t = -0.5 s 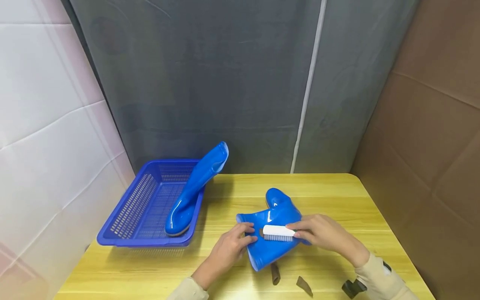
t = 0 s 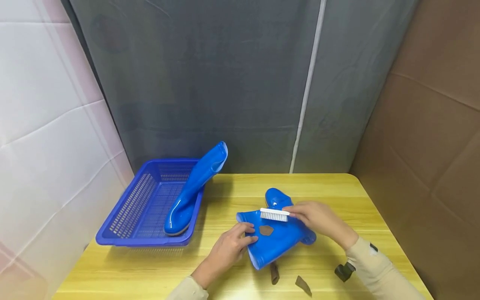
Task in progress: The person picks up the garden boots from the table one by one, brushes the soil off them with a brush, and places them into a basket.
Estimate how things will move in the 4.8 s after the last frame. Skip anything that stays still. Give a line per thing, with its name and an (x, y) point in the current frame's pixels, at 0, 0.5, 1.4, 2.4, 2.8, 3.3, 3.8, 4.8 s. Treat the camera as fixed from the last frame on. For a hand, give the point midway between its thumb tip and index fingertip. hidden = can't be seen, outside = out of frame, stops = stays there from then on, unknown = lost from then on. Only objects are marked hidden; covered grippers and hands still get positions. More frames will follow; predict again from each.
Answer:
white scrub brush with green handle: (281, 214) (278, 223) (277, 223) (277, 218) (277, 226) (285, 230) (275, 222) (282, 216)
small brown soil piece: (266, 230) (266, 233) (265, 233) (260, 235) stops
right hand: (276, 214) (273, 221) (273, 219) (273, 217) (272, 221) (279, 223) (270, 218) (277, 215)

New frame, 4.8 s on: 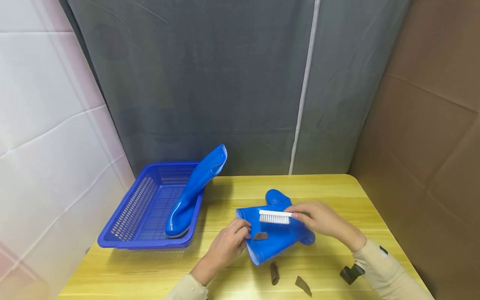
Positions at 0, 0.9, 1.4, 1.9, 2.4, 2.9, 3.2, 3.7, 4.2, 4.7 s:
white scrub brush with green handle: (281, 217) (278, 234) (278, 224) (279, 240) (282, 220) (276, 242) (283, 247) (296, 260) (300, 268) (304, 245)
small brown soil piece: (260, 236) (262, 244) (263, 240) (257, 249) (262, 241) (264, 255) (270, 255) (280, 257) stops
right hand: (276, 216) (273, 228) (272, 221) (273, 233) (276, 219) (271, 234) (277, 238) (290, 255) (295, 262) (300, 243)

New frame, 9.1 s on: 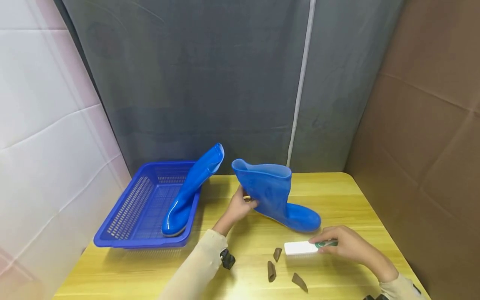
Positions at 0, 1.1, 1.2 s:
blue rubber garden boot: (273, 197) (283, 190) hidden
left hand: (244, 191) (260, 187) unknown

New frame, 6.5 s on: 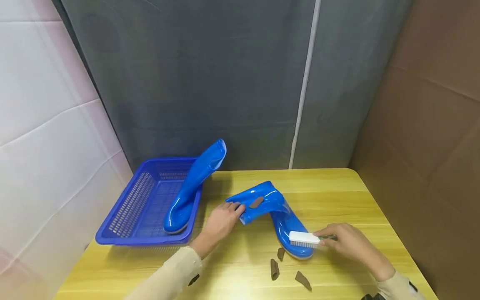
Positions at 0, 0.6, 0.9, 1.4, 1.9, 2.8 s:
white scrub brush with green handle: hidden (313, 234) (313, 231) (313, 233) (273, 197) (270, 198)

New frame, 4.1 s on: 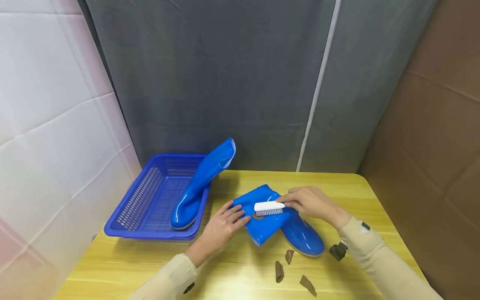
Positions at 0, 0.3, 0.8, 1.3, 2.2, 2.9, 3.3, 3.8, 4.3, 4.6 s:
white scrub brush with green handle: (275, 207) (273, 207) (273, 213) (274, 202) (271, 208) (279, 203) (279, 217) (278, 212) (281, 222) (287, 230)
oval brown soil piece: (258, 216) (259, 213) (260, 209) (258, 213) (258, 217) (266, 217) (265, 227) (264, 223) (268, 233) (264, 226)
right hand: (269, 204) (268, 202) (267, 207) (269, 198) (267, 201) (273, 202) (275, 212) (273, 207) (275, 215) (280, 220)

